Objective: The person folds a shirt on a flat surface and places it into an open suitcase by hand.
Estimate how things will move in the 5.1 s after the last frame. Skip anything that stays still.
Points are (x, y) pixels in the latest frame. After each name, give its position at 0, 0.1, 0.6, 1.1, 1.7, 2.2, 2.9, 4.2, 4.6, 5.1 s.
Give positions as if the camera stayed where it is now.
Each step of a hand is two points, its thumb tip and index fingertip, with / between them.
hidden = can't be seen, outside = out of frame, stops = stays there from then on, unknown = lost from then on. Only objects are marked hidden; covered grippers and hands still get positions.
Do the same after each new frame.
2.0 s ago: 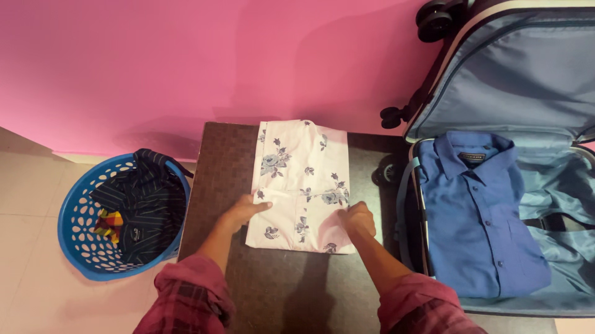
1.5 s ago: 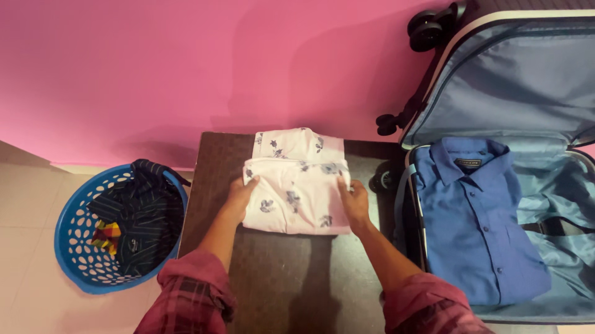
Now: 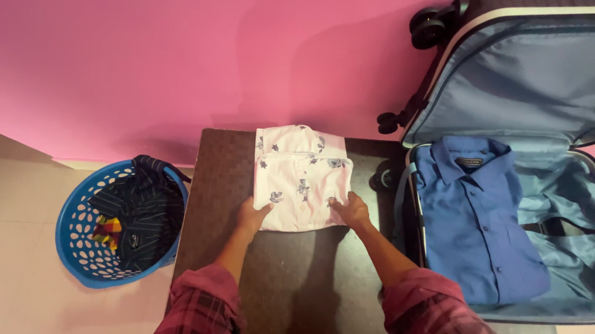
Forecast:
pale pink floral shirt: (301, 181) (303, 185) (305, 199) (306, 208) (305, 211) (302, 210) (305, 212) (303, 191) (301, 194) (303, 214)
left hand: (273, 206)/(266, 201) (272, 212)/(265, 207) (275, 241)/(266, 236) (276, 259)/(267, 252) (272, 261)/(265, 253) (270, 254)/(266, 251) (268, 230)/(269, 231) (264, 159)/(263, 153) (269, 195)/(254, 185) (266, 233)/(254, 215)
right hand: (330, 201)/(345, 202) (330, 208)/(348, 204) (334, 234)/(352, 225) (338, 254)/(354, 245) (336, 259)/(352, 249) (333, 256)/(348, 252) (342, 244)/(341, 237) (343, 157)/(345, 152) (334, 201)/(350, 181) (335, 240)/(348, 219)

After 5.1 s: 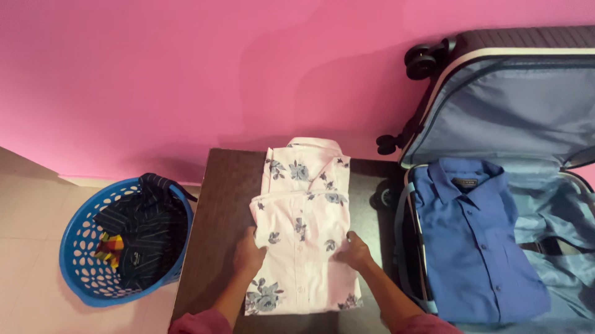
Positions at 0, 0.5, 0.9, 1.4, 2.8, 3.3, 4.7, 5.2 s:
pale pink floral shirt: (303, 230) (306, 254) (312, 252) (312, 227) (311, 234) (312, 209) (307, 191) (307, 191)
left hand: (267, 248)/(255, 231) (270, 236)/(267, 234) (272, 229)/(276, 223) (273, 184)/(279, 180) (277, 189)/(272, 186) (286, 167)/(279, 162) (305, 184)/(299, 161) (302, 184)/(297, 159)
right hand: (335, 256)/(348, 235) (346, 239)/(350, 241) (350, 234)/(346, 233) (356, 192)/(352, 188) (348, 195)/(351, 200) (348, 180)/(353, 177) (311, 180)/(325, 162) (303, 182)/(320, 162)

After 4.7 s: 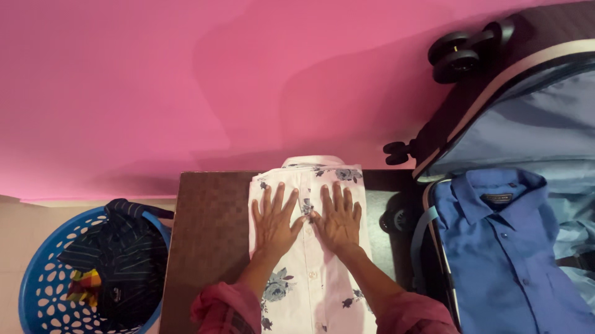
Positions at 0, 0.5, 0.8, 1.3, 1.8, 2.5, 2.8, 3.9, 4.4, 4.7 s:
left hand: (305, 219)/(295, 190) (301, 220)/(292, 189) (301, 220)/(292, 191) (299, 221)/(292, 196) (307, 245)/(301, 217) (306, 248)/(302, 221) (302, 252)/(296, 226) (291, 272)/(273, 243) (313, 244)/(302, 212) (311, 249)/(299, 219)
right hand: (312, 212)/(326, 187) (302, 216)/(321, 189) (309, 224)/(329, 194) (311, 226)/(329, 198) (312, 233)/(324, 207) (310, 247)/(324, 216) (316, 252)/(332, 220) (341, 276)/(357, 244) (312, 243)/(329, 210) (316, 249)/(339, 217)

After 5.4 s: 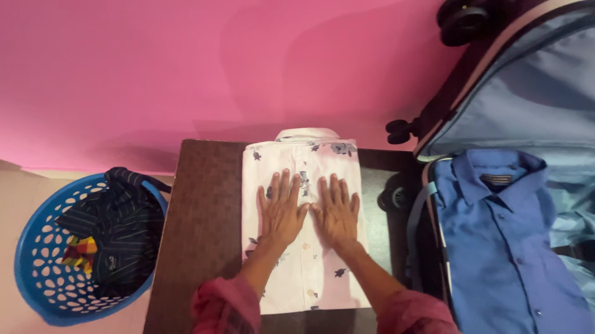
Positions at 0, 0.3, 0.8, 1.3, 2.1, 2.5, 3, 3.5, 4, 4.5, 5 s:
pale pink floral shirt: (304, 225) (304, 225) (307, 225) (311, 228) (327, 236) (326, 233) (321, 223) (362, 227) (348, 217) (361, 216) (352, 207)
left hand: (307, 204)/(296, 175) (289, 195)/(278, 170) (268, 183)/(248, 184) (281, 182)/(274, 175) (321, 197)/(325, 171) (322, 203)/(326, 177) (255, 182)/(250, 176) (322, 163)/(333, 162) (316, 156)/(320, 148) (305, 196)/(318, 177) (300, 175)/(298, 149)
right hand: (309, 203)/(323, 177) (326, 196)/(347, 170) (346, 185)/(373, 167) (343, 184)/(352, 176) (321, 178)/(339, 165) (320, 180)/(332, 171) (345, 175)/(335, 165) (361, 164)/(337, 166) (362, 148)/(353, 144) (419, 138)/(402, 143) (417, 135)/(410, 134)

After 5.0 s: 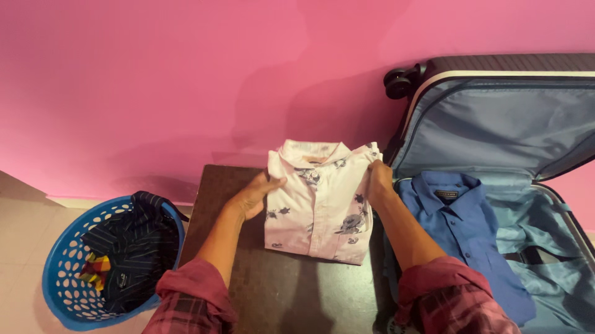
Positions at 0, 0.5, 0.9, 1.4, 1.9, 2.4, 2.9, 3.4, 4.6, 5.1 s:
pale pink floral shirt: (319, 202) (299, 235) (295, 215) (283, 209) stops
left hand: (285, 180)/(286, 166) (284, 209)/(285, 201) (273, 211)/(255, 192) (277, 232)/(265, 211) stops
right hand: (370, 163)/(366, 163) (334, 201)/(329, 200) (325, 199)/(340, 183) (287, 234)/(304, 213) (274, 232)/(290, 211) (274, 230)/(289, 206) (294, 211)/(314, 191) (304, 201)/(321, 183) (310, 193)/(327, 176) (299, 193)/(313, 175)

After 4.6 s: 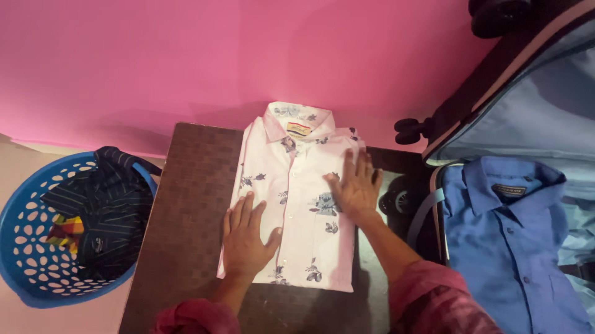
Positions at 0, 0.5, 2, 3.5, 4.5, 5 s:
pale pink floral shirt: (293, 199) (293, 199) (293, 199) (293, 199) (383, 223) (594, 312)
left hand: (277, 229)/(261, 203) (278, 229)/(262, 203) (288, 190)/(278, 161) (271, 187)/(251, 162) (349, 187)/(346, 156) (528, 255)/(515, 210)
right hand: (328, 174)/(352, 149) (313, 173)/(333, 147) (286, 187)/(298, 165) (318, 196)/(348, 180) (412, 191)/(407, 178) outside

